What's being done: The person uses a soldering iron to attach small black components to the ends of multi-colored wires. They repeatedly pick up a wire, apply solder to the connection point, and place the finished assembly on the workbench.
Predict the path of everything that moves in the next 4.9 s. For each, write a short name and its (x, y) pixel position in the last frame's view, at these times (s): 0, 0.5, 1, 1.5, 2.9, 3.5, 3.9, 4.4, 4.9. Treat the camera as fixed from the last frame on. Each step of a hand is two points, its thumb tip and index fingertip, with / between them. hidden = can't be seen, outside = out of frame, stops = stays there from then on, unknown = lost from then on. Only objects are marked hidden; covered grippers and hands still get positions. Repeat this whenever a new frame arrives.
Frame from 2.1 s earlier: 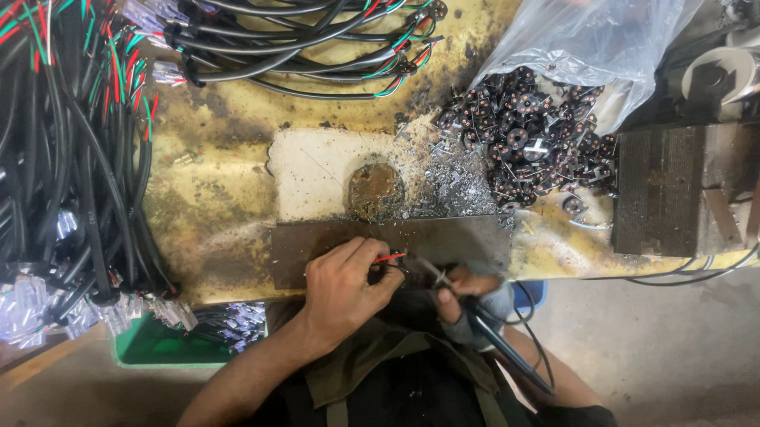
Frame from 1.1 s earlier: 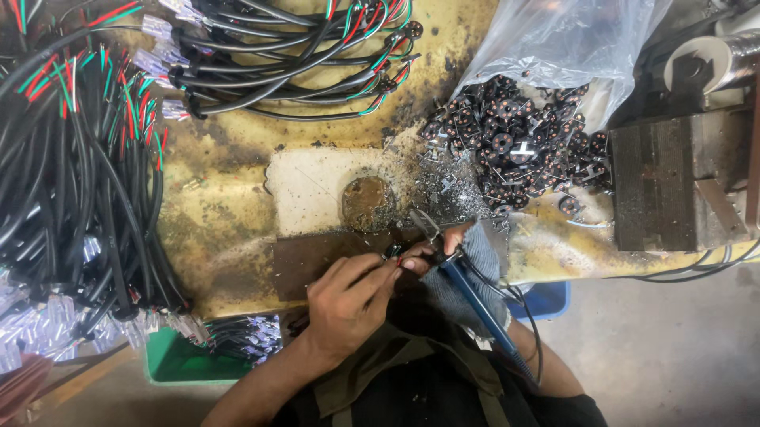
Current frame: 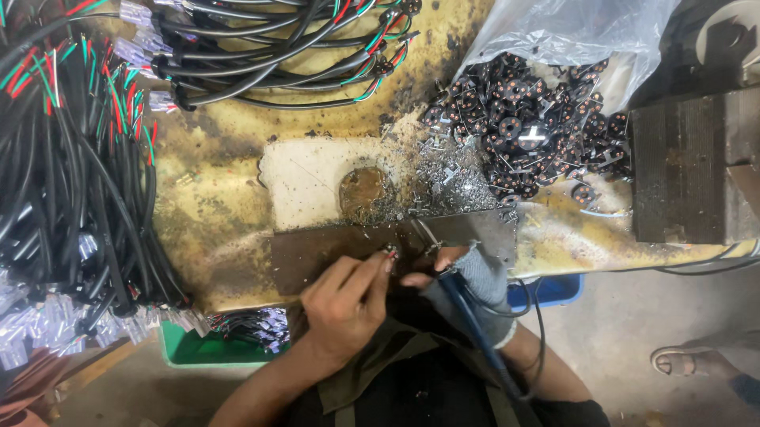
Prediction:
blue-handled soldering iron: (467, 312) (455, 315) (471, 310) (490, 325) (487, 331) (492, 270) (490, 224) (491, 255) (512, 247)
left hand: (386, 260)/(382, 253) (392, 283)/(386, 281) (386, 268)/(377, 265) (391, 266)/(377, 266) (391, 267)/(377, 265) (390, 268)/(377, 266) (392, 266)/(378, 265) stops
right hand: (428, 281)/(439, 263) (413, 285)/(431, 268) (426, 276)/(448, 253) (447, 271)/(451, 267) (457, 292)/(458, 290) (448, 256)/(450, 243) (459, 197)/(479, 181) (497, 239)/(482, 217) (474, 230)/(500, 201)

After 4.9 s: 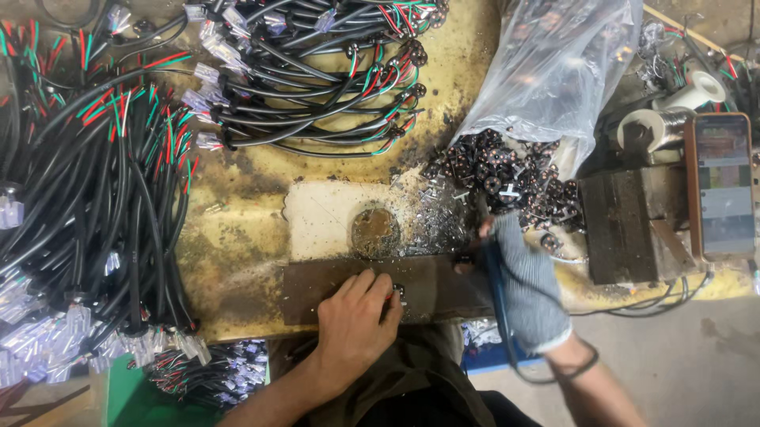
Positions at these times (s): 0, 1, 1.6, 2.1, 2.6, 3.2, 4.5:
blue-handled soldering iron: (496, 282) (454, 319) (482, 313) (477, 319) (468, 327) (470, 327) (443, 333)
black cable with colored wire ends: hidden hidden (395, 316) (379, 313) (374, 315) (365, 318) (362, 311)
left hand: (395, 295)/(384, 296) (293, 223)/(306, 173) (380, 336)/(384, 315) (407, 300)/(403, 291) (387, 311)/(397, 282) (393, 301)/(385, 296) (390, 298)/(384, 288)
right hand: (464, 268)/(485, 242) (408, 287)/(436, 273) (433, 279)/(458, 272) (416, 299)/(452, 275) (411, 303)/(441, 286) (415, 298)/(440, 290) (400, 317)/(410, 292)

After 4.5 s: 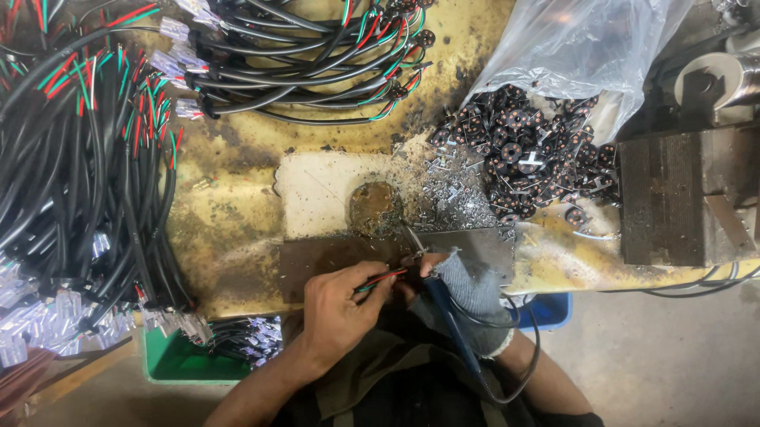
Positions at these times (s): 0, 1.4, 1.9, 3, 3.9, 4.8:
blue-handled soldering iron: (450, 314) (490, 336) (486, 346) (497, 343) (469, 299) (475, 313)
black cable with colored wire ends: (362, 292) (380, 291) (384, 291) (385, 291) (386, 290) (372, 292)
right hand: (405, 296)/(415, 271) (456, 292)/(465, 288) (444, 309)/(446, 313) (461, 302)/(467, 310) (414, 274)/(427, 263) (419, 269)/(453, 259)

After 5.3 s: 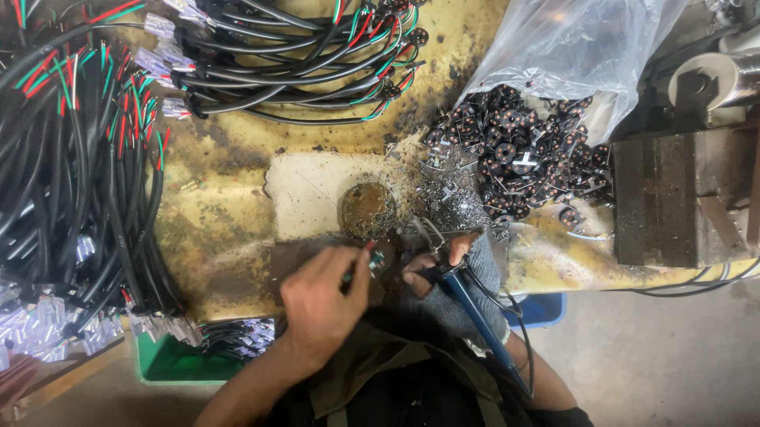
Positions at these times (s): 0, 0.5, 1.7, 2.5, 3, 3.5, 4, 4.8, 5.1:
blue-handled soldering iron: (473, 313) (468, 317) (455, 323) (467, 356) (467, 352) (479, 344) (483, 345) (478, 295) (496, 291)
black cable with colored wire ends: (349, 278) (354, 285) (372, 288) stops
small round black component: (376, 260) (386, 282) (388, 274) stops
left hand: (368, 257)/(362, 257) (377, 267)/(368, 271) (385, 280)/(376, 274) stops
right hand: (410, 281)/(418, 274) (420, 284)/(443, 279) (404, 296)/(435, 270) (428, 315)/(441, 310) (423, 322)/(427, 316) (440, 305)/(440, 311) (440, 302)/(446, 301) (476, 246)/(486, 236) (489, 243)/(484, 240)

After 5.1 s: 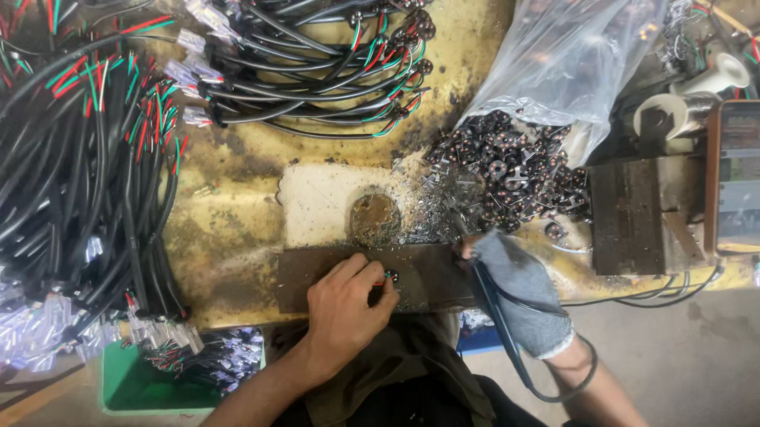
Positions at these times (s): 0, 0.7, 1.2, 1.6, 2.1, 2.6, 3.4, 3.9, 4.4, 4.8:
blue-handled soldering iron: (490, 299) (458, 316) (448, 318) (453, 319) (448, 319) (484, 305) (486, 307) (468, 314) (469, 313) (471, 325)
black cable with colored wire ends: (375, 293) (378, 294) (379, 295) (291, 268) hidden hidden hidden hidden hidden hidden
black cable with colored wire ends: hidden hidden hidden hidden hidden (391, 303) (379, 300) (361, 300) (372, 297) (351, 258)
left hand: (390, 282)/(379, 283) (389, 282)/(378, 281) (391, 284)/(378, 284) (354, 244)/(343, 241) (116, 264)/(96, 264) (410, 301)/(395, 299) (411, 300)/(394, 283) (395, 292)/(387, 287) (396, 285)/(387, 277) (366, 243)/(352, 244)
right hand: (484, 253)/(479, 251) (418, 277)/(441, 261) (409, 273)/(432, 260) (409, 281)/(430, 272) (404, 282)/(427, 271) (425, 276)/(456, 258) (418, 284)/(453, 265) (406, 287)/(428, 279) (409, 280)/(437, 271) (420, 285)/(449, 273)

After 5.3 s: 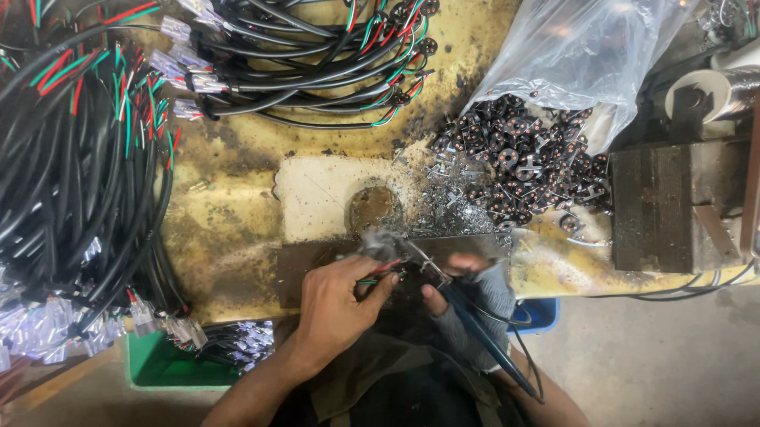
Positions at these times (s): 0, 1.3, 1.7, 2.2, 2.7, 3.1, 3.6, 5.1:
blue-handled soldering iron: (473, 320) (478, 351) (479, 345) (474, 347) (484, 340) (478, 303) (471, 343) (472, 325)
black cable with colored wire ends: (365, 285) (378, 283) (381, 286) (381, 284) (380, 284) (381, 282) (383, 287) (370, 277)
small round black component: (398, 273) (398, 273) (398, 273) (398, 273) (398, 273) (398, 273) hidden (396, 292)
right hand: (430, 296)/(454, 269) (442, 309)/(454, 307) (446, 308)/(453, 305) (440, 305)/(453, 303) (442, 301)/(454, 298) (433, 272)/(451, 256) (424, 316)/(428, 301) (411, 288)/(435, 280)

